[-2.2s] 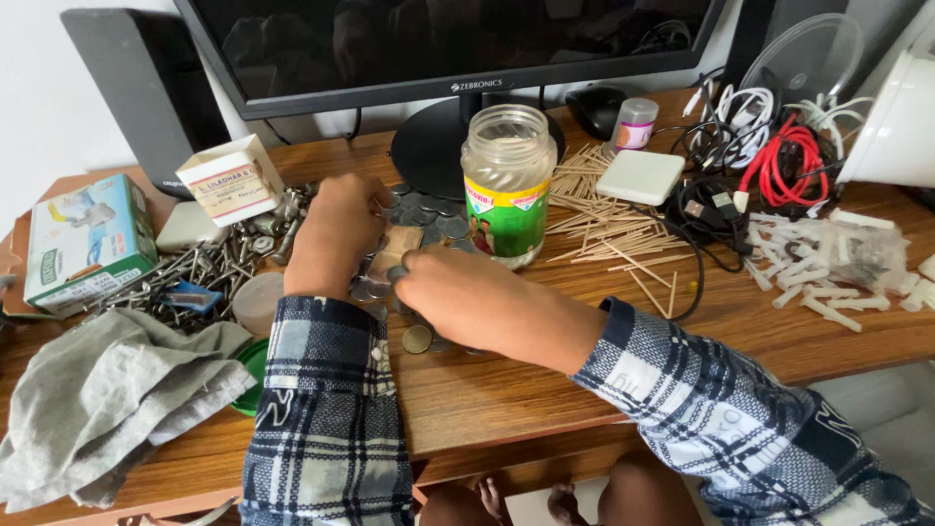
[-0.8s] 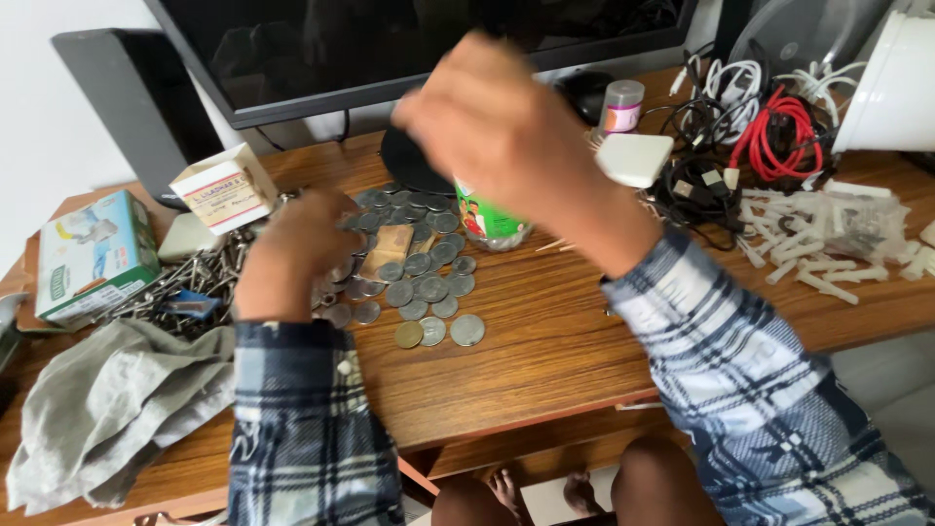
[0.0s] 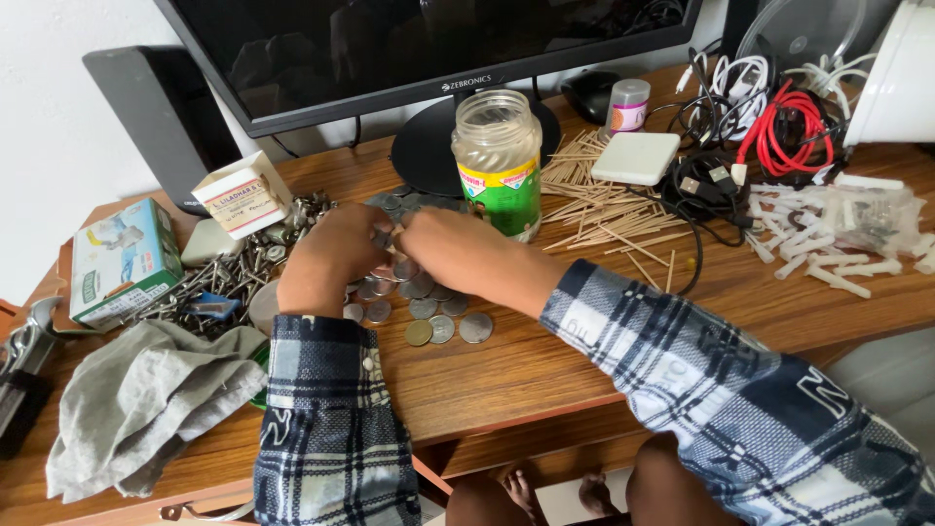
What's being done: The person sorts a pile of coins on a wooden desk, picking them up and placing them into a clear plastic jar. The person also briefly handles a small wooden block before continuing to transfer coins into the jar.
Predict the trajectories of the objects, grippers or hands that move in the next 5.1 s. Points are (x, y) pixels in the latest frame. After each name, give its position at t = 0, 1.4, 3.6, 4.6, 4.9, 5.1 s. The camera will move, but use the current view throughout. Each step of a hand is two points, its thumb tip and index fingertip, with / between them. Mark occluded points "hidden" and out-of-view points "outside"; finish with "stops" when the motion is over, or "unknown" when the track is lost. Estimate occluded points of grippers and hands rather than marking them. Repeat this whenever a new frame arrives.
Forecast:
left hand: (382, 262)/(385, 224) (404, 144)/(412, 128) (390, 220)/(383, 203) (379, 159)/(378, 151) (385, 137)/(391, 131) (387, 126)/(403, 128)
right hand: (415, 260)/(415, 259) (457, 85)/(461, 83) unknown

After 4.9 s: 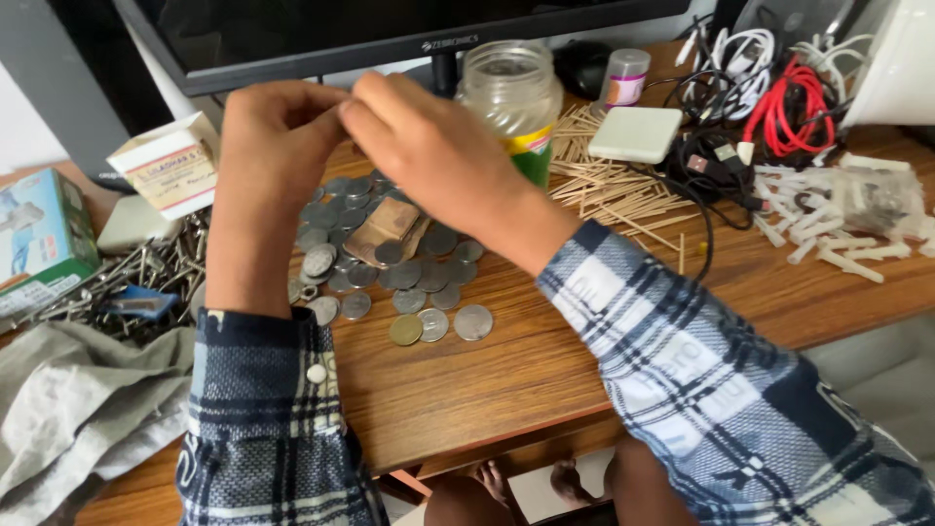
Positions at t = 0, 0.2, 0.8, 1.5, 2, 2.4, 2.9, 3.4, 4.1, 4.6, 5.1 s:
silver coin: hidden hidden hidden hidden hidden hidden hidden hidden (352, 216) (429, 31) (466, 48)
left hand: (346, 110)/(354, 103) (348, 98)/(367, 100) (349, 193)/(328, 174) (348, 182)/(357, 166) (340, 37)/(343, 24) (360, 160)/(351, 140) (374, 199)/(359, 188) (355, 183)/(352, 179) (340, 201)/(335, 189) (390, 121)/(381, 76) (354, 171)/(354, 163)
right hand: (365, 129)/(360, 108) (360, 110)/(360, 95) (457, 16)/(477, 15) (372, 49)/(395, 36) (336, 50)/(334, 36) (445, 15)/outside (381, 160)/(360, 149) (386, 173)/(380, 170) (372, 209)/(360, 198) (434, 18)/(432, 16) (475, 48)/(469, 37)

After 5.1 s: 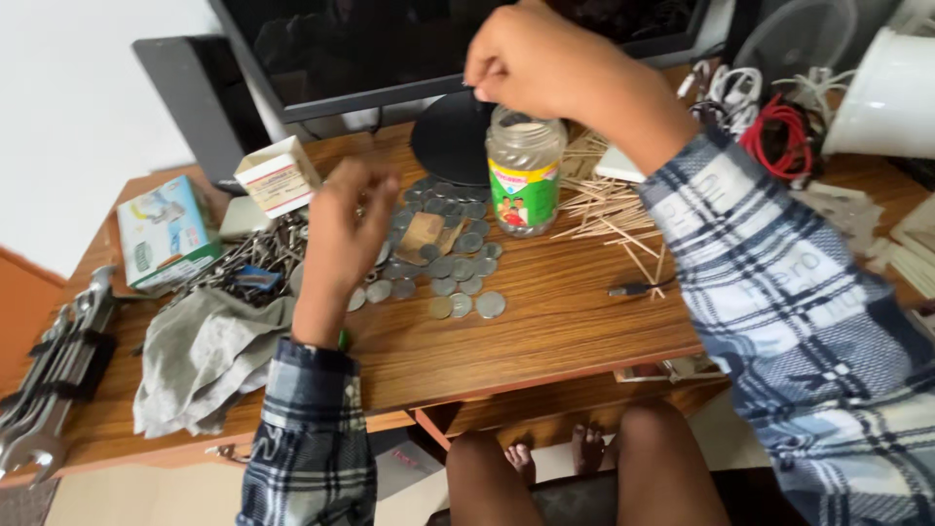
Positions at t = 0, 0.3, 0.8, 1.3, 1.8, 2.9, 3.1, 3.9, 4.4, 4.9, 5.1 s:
folded orange-brown banknote: (419, 235) (419, 235) (419, 235) (419, 235) (419, 235) (419, 235) hidden hidden hidden (436, 211) (445, 197)
left hand: (393, 183)/(394, 177) (377, 253)/(371, 251) (348, 269)/(347, 235) (366, 256)/(382, 224) (351, 223)/(357, 201) (359, 251)/(371, 218) (362, 271)/(364, 247) (341, 292)/(364, 247) (357, 263)/(373, 225) (388, 249)/(394, 228) (430, 241)/(429, 242)
right hand: (485, 93)/(482, 85) (397, 178)/(396, 177) (418, 208)/(373, 173) (413, 199)/(373, 179) (403, 200)/(361, 183) (394, 209)/(370, 198) (386, 267)/(374, 227) (392, 266)/(385, 229) (442, 224)/(420, 216) (451, 205)/(437, 203) (424, 168)/(419, 159)

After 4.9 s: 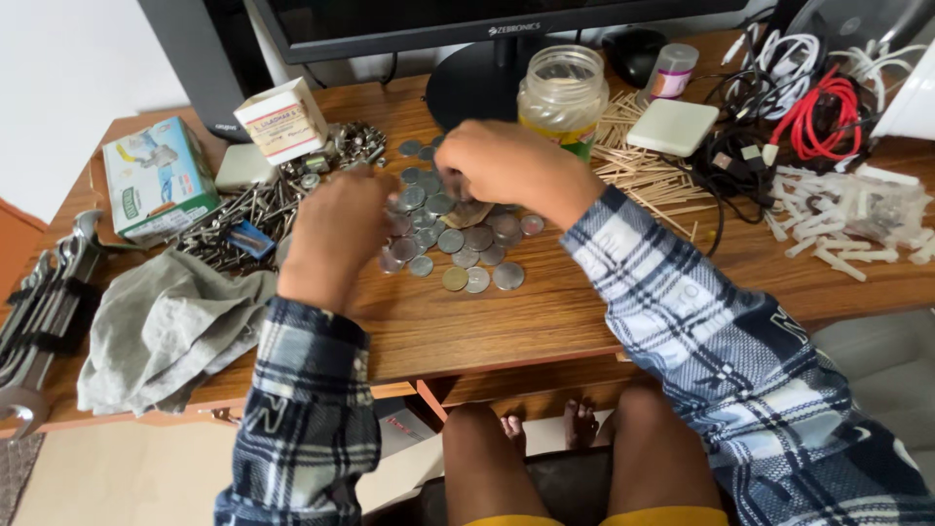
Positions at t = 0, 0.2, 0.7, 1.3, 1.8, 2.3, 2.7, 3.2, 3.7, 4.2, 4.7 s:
folded orange-brown banknote: (456, 187) (468, 171) (511, 118) (579, 32) (566, 54) hidden hidden hidden hidden hidden hidden
worn folded brown banknote: (467, 213) (467, 218) (472, 211) (482, 136) (495, 41) (561, 40) (578, 28) hidden hidden hidden hidden
silver coin: hidden hidden hidden (593, 1) (578, 36) hidden hidden hidden hidden hidden hidden
left hand: (393, 222)/(400, 199) (441, 218)/(439, 218) (458, 220)/(439, 215) (453, 197)/(442, 202) (469, 48)/(459, 58) (539, 29)/(532, 29) (514, 60)/(497, 57) (451, 191)/(431, 159) (438, 198)/(436, 193) (421, 184)/(409, 189) (429, 163)/(419, 167)
right hand: (467, 178)/(451, 175) (441, 134)/(436, 123) unknown

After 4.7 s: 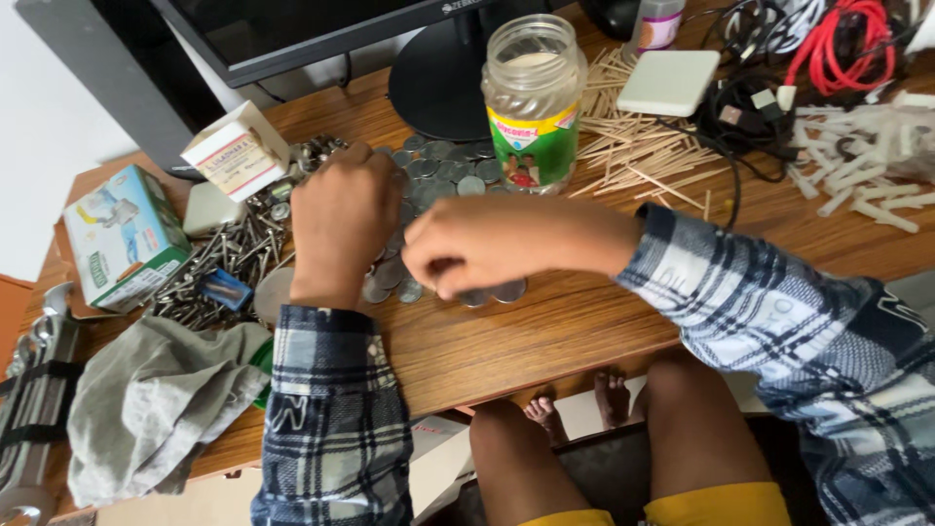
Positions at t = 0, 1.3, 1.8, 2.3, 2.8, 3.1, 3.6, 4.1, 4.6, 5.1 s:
left hand: (392, 177)/(382, 183) (529, 29)/(513, 13) (397, 261)/(390, 220) (430, 274)/(413, 246) (448, 55)/(407, 49) (456, 65)/(433, 61) (422, 252)/(412, 198) (400, 218)/(395, 183) stops
right hand: (441, 290)/(443, 279) outside (466, 259)/(454, 248) outside outside (508, 46)/(503, 6) (457, 265)/(438, 234) (442, 207)/(421, 189) (433, 222)/(422, 201) (436, 227)/(437, 205)

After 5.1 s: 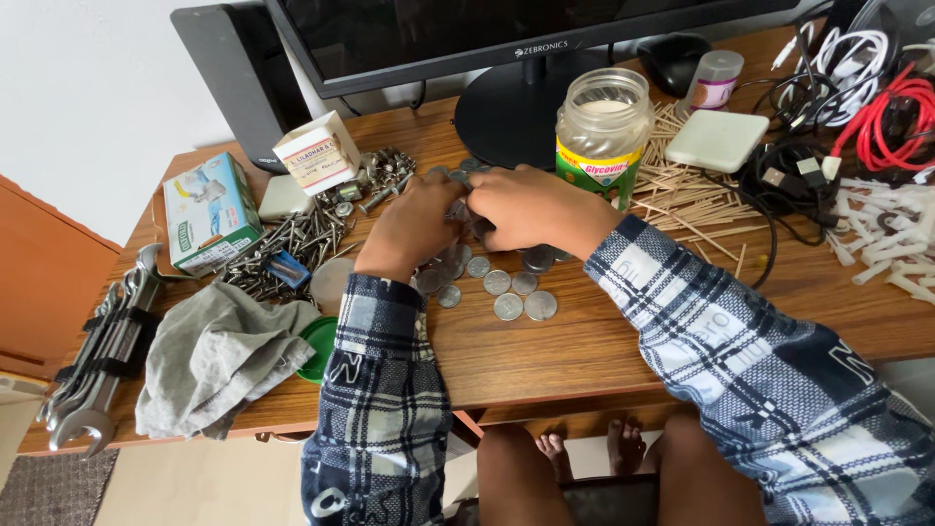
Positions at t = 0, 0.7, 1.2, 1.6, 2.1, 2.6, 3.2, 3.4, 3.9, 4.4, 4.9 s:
bunch of silver coins: hidden hidden hidden hidden (560, 34) (613, 85) (624, 72) (620, 75) (616, 75) hidden hidden
small stack of silver coins: hidden hidden hidden hidden hidden (408, 231) hidden hidden hidden (464, 173) (478, 143)
left hand: (453, 230)/(464, 192) (455, 231)/(457, 227) (460, 233)/(462, 227) (461, 229)/(460, 226) (454, 212)/(448, 191) (435, 256)/(414, 237) (432, 242)/(416, 231) (433, 244)/(416, 228) (435, 241)/(416, 224) (466, 190)/(451, 179) (476, 153)/(473, 142)
right hand: (491, 239)/(495, 220) (507, 223)/(499, 212) (495, 237)/(494, 218) (487, 213)/(489, 205) (567, 50)/(566, 24) (615, 70)/(612, 53) (631, 39)/(625, 29) (623, 39)/(627, 35) (624, 73)/(638, 64) unknown

